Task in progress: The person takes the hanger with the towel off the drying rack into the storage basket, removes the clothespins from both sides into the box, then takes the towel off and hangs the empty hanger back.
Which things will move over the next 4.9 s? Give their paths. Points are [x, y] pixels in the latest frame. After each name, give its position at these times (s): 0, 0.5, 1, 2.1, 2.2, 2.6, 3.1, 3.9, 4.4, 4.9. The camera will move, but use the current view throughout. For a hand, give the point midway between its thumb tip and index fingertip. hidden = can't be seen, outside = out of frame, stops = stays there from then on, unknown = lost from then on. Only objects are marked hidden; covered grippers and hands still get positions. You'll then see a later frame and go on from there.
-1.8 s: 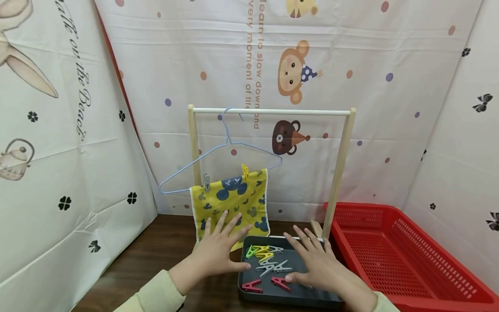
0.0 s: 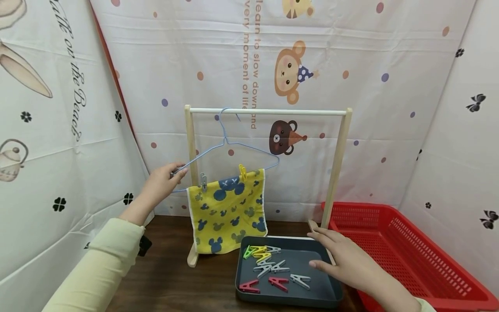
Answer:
light blue wire hanger: [226, 144] [226, 144] [221, 143] [228, 130] [229, 129] [237, 127] [255, 128] [282, 132] [299, 131] [340, 110]
yellow patterned towel: [228, 211] [228, 213] [219, 218] [223, 208] [224, 208] [233, 217] [248, 218] [269, 228] [293, 230] [324, 208]
yellow clothespin: [242, 172] [243, 173] [237, 174] [244, 166] [245, 165] [256, 166] [274, 169] [297, 177] [317, 176] [353, 158]
gray clothespin: [203, 182] [204, 182] [197, 182] [199, 171] [199, 171] [207, 171] [222, 172] [243, 178] [263, 179] [295, 157]
left hand: [186, 168] [185, 173] [176, 170] [177, 156] [177, 155] [183, 155] [199, 154] [222, 158] [240, 154] [220, 148]
right hand: [310, 255] [315, 251] [313, 250] [318, 243] [318, 242] [318, 217] [314, 166] [321, 148] [343, 145] [388, 128]

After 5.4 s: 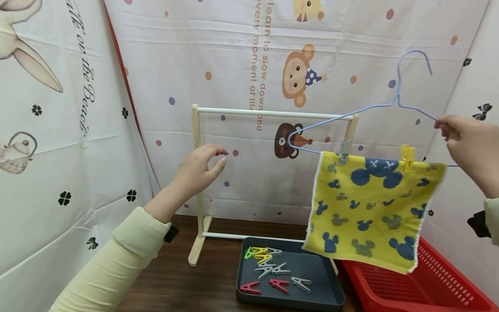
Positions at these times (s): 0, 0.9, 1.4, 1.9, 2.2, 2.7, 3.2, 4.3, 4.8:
light blue wire hanger: [397, 105] [432, 140] [431, 169] [430, 198] [434, 204] [428, 220] [427, 229] [400, 230] [392, 239]
yellow patterned towel: [371, 211] [420, 238] [414, 252] [408, 265] [407, 267] [413, 271] [417, 275] stops
yellow clothespin: [408, 158] [450, 186] [446, 212] [442, 238] [444, 245] [441, 265] [446, 278] stops
gray clothespin: [344, 152] [386, 188] [383, 211] [381, 235] [383, 239] [382, 256] [386, 266] stops
left hand: [227, 157] [238, 175] [255, 195] [308, 219] [340, 234] [348, 246] [348, 256] [340, 258] [338, 261]
right hand: [450, 127] [493, 153] unknown

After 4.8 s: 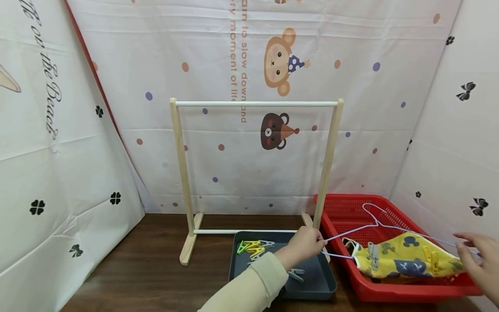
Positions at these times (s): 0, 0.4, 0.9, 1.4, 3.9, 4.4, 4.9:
left hand: [328, 250] [327, 251] [327, 237] [308, 231] [220, 245] [213, 240] [210, 240]
right hand: [468, 240] [461, 240] [453, 234] [429, 232] unknown

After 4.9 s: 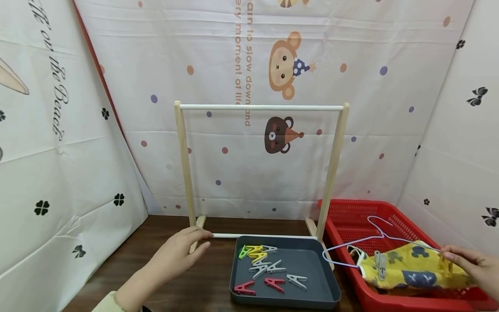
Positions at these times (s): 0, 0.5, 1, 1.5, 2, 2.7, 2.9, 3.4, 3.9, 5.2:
yellow clothespin: hidden [429, 247] [389, 238] [341, 245] [301, 251] [272, 253] [269, 251] [266, 249] [263, 246] [264, 252]
left hand: [212, 244] [212, 245] [222, 244] [237, 249] [253, 249] [277, 256] [278, 255] [274, 254] [269, 253] [267, 257]

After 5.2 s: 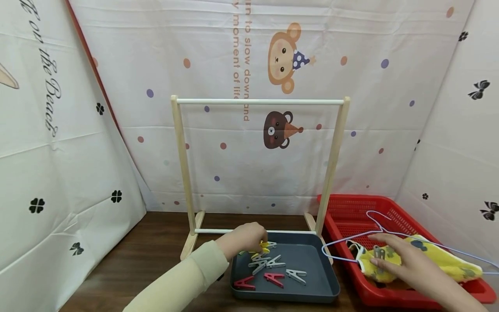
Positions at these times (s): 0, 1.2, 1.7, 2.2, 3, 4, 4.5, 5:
yellow clothespin: [264, 248] hidden hidden [291, 256] stops
gray clothespin: [379, 258] [378, 258] [379, 260] [379, 260] [381, 259] [377, 253] [347, 244] [304, 243]
right hand: [374, 250] [375, 252] [376, 256] [379, 261] [383, 261] [380, 251] [350, 242] [310, 240]

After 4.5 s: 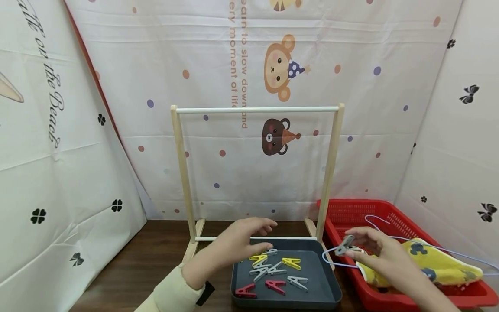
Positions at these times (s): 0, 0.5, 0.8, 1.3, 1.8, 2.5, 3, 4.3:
gray clothespin: [345, 246] [303, 246] [292, 244] [286, 240] [288, 238] [294, 238] [300, 254] hidden
left hand: [276, 240] [296, 246] [296, 246] [292, 245] [291, 242] [299, 242] [303, 259] unknown
right hand: [350, 246] [310, 244] [298, 243] [289, 238] [298, 237] [314, 241] [318, 241] [323, 241]

